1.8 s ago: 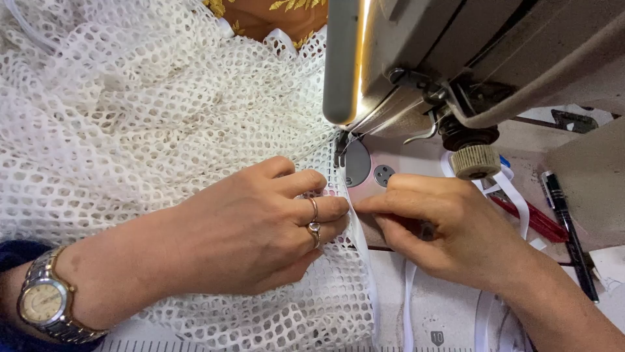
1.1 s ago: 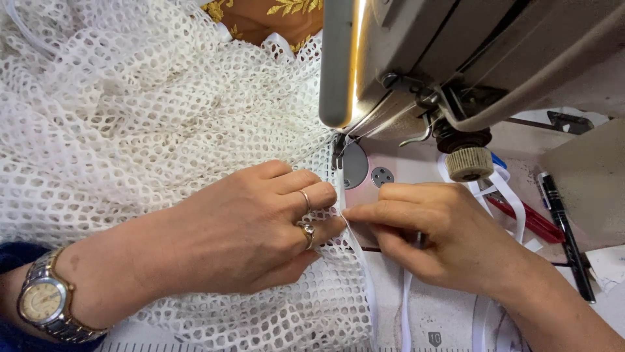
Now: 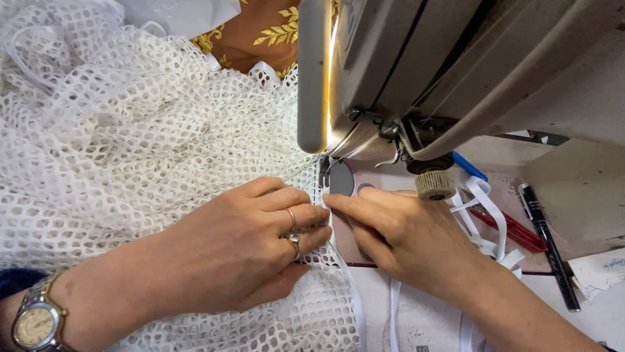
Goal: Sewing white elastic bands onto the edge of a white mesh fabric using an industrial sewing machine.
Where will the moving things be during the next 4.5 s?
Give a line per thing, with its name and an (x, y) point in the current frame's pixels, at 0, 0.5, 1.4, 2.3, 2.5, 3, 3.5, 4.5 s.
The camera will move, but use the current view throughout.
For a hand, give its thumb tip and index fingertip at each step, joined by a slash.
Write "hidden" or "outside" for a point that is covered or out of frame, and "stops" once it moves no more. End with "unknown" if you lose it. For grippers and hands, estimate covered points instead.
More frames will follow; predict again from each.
white elastic band: (347, 272) (346, 267) (341, 266) (345, 282) stops
left hand: (306, 266)/(320, 237) (300, 257)/(322, 224) (289, 237)/(319, 213) outside/(319, 258) (301, 279)/(287, 279) (322, 295)/(298, 264) (296, 279)/(318, 245) (295, 274)/(309, 253)
right hand: (354, 222)/(328, 200) (353, 220)/(329, 200) (364, 239)/(329, 236) (366, 279)/(326, 272) (367, 280)/(322, 271) (358, 282)/(333, 276) (359, 284)/(333, 275) (354, 288)/(332, 280)

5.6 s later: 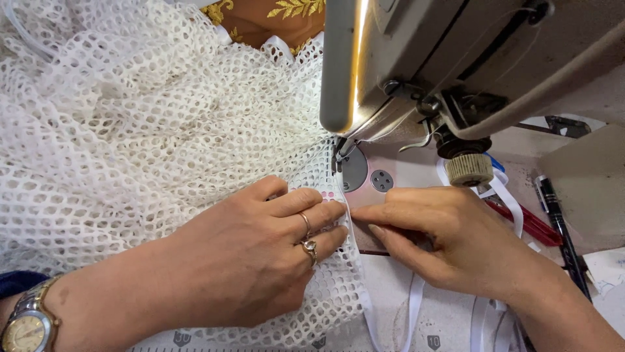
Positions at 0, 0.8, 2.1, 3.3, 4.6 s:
white mesh fabric: (174, 129) (175, 131) (176, 126) (176, 120) (162, 121)
white elastic band: (357, 254) (358, 255) (355, 255) (358, 255) (368, 264)
left hand: (312, 264)/(338, 232) (311, 258)/(334, 231) (321, 279)/(345, 215) (309, 248)/(340, 212) (315, 233)/(348, 199)
right hand: (375, 229)/(349, 215) (375, 232)/(348, 217) (377, 242)/(356, 237) (364, 207)/(343, 182) (393, 251)/(362, 251)

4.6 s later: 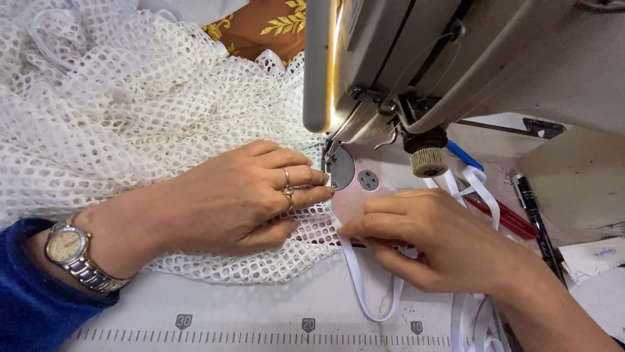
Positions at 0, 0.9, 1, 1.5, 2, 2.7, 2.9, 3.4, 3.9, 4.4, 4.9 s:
white mesh fabric: (161, 125) (166, 128) (169, 131) (174, 133) (174, 133) (174, 131) (176, 133) (173, 134) (172, 134) (175, 135) (177, 137)
white elastic band: (349, 254) (343, 261) (348, 260) (350, 262) (353, 262) (342, 272) (344, 273) (340, 265) (339, 265) (338, 258) (338, 258)
left hand: (301, 227)/(331, 196) (319, 242)/(332, 220) (337, 254)/(314, 250) (330, 280)/(321, 257) (323, 269)/(311, 257) (301, 233)/(290, 244) (322, 333)/(275, 286) (304, 274)/(328, 205) (309, 270)/(328, 208) (296, 282)/(323, 213) (287, 276)/(311, 235)
right hand: (372, 242)/(344, 243) (370, 266)/(333, 275) (373, 272)/(339, 288) (368, 294)/(331, 301) (381, 245)/(361, 256) (374, 266)/(345, 279) (370, 270)/(341, 271) (367, 271)/(335, 268) stops

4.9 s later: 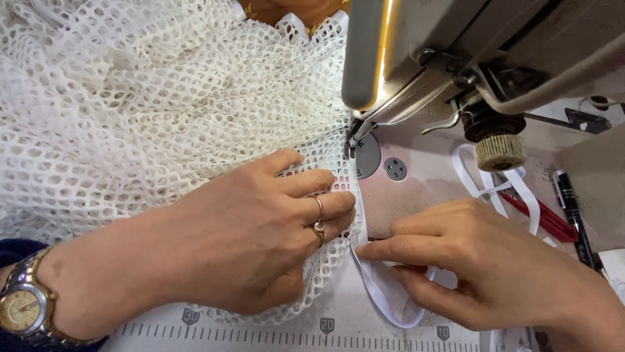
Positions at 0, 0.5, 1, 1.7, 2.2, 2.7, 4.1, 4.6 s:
white mesh fabric: (186, 111) (185, 112) (184, 112) (181, 108) (182, 104) (180, 100) (193, 92) (189, 93)
white elastic band: (360, 254) (359, 255) (358, 254) (360, 253) (361, 251) (362, 247) (362, 237) (364, 240)
left hand: (304, 270)/(330, 227) (308, 265)/(343, 232) (298, 274)/(342, 229) (300, 274)/(348, 222) (295, 265)/(341, 225) (324, 253)/(350, 204) (314, 237)/(349, 192) (306, 228)/(352, 181)
right hand: (394, 267)/(359, 260) (391, 267)/(357, 262) (392, 267)/(358, 262) (392, 221)/(362, 210) (389, 229)/(355, 217) (386, 233)/(355, 223) (378, 194)/(354, 168) (379, 195)/(353, 166)

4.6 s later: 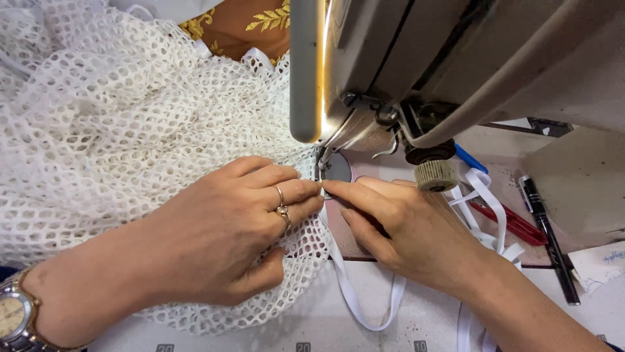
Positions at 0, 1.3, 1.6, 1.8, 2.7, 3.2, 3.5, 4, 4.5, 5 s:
white mesh fabric: (154, 132) (143, 135) (135, 138) (133, 140) (144, 145) (148, 142) (148, 145) (142, 148) (146, 147) (147, 146)
white elastic band: (337, 259) (337, 257) (339, 261) (337, 269) (335, 272) (329, 267) (327, 267) (332, 267) (331, 263) (328, 263)
left hand: (277, 252)/(320, 203) (286, 222)/(320, 188) (285, 231)/(309, 205) (306, 336)/(305, 251) outside/(275, 325) (301, 344)/(291, 251) (278, 269)/(283, 246) (296, 259)/(291, 264) (285, 298)/(288, 255) (282, 321)/(320, 232)
right hand: (348, 214)/(322, 187) (361, 239)/(361, 249) (367, 253)/(333, 253) (367, 268)/(338, 266) (362, 292)/(340, 288) (355, 297)/(328, 277) (353, 296)/(324, 276) (349, 300)/(331, 284) (351, 300)/(325, 280) (350, 298)/(322, 281)

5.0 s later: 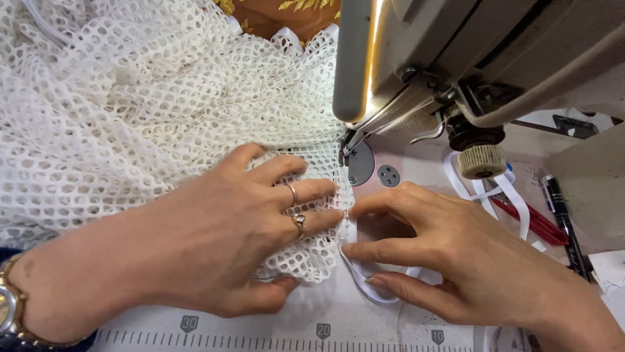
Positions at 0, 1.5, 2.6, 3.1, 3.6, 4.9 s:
left hand: (300, 295)/(341, 213) (307, 261)/(337, 207) (302, 266)/(344, 211) (299, 262)/(321, 225) (294, 268)/(328, 222) (296, 263)/(333, 222)
right hand: (370, 276)/(343, 258) (372, 279)/(344, 258) (373, 281)/(346, 258) (370, 282)/(346, 259) (382, 226)/(352, 216) (370, 232)/(344, 215)

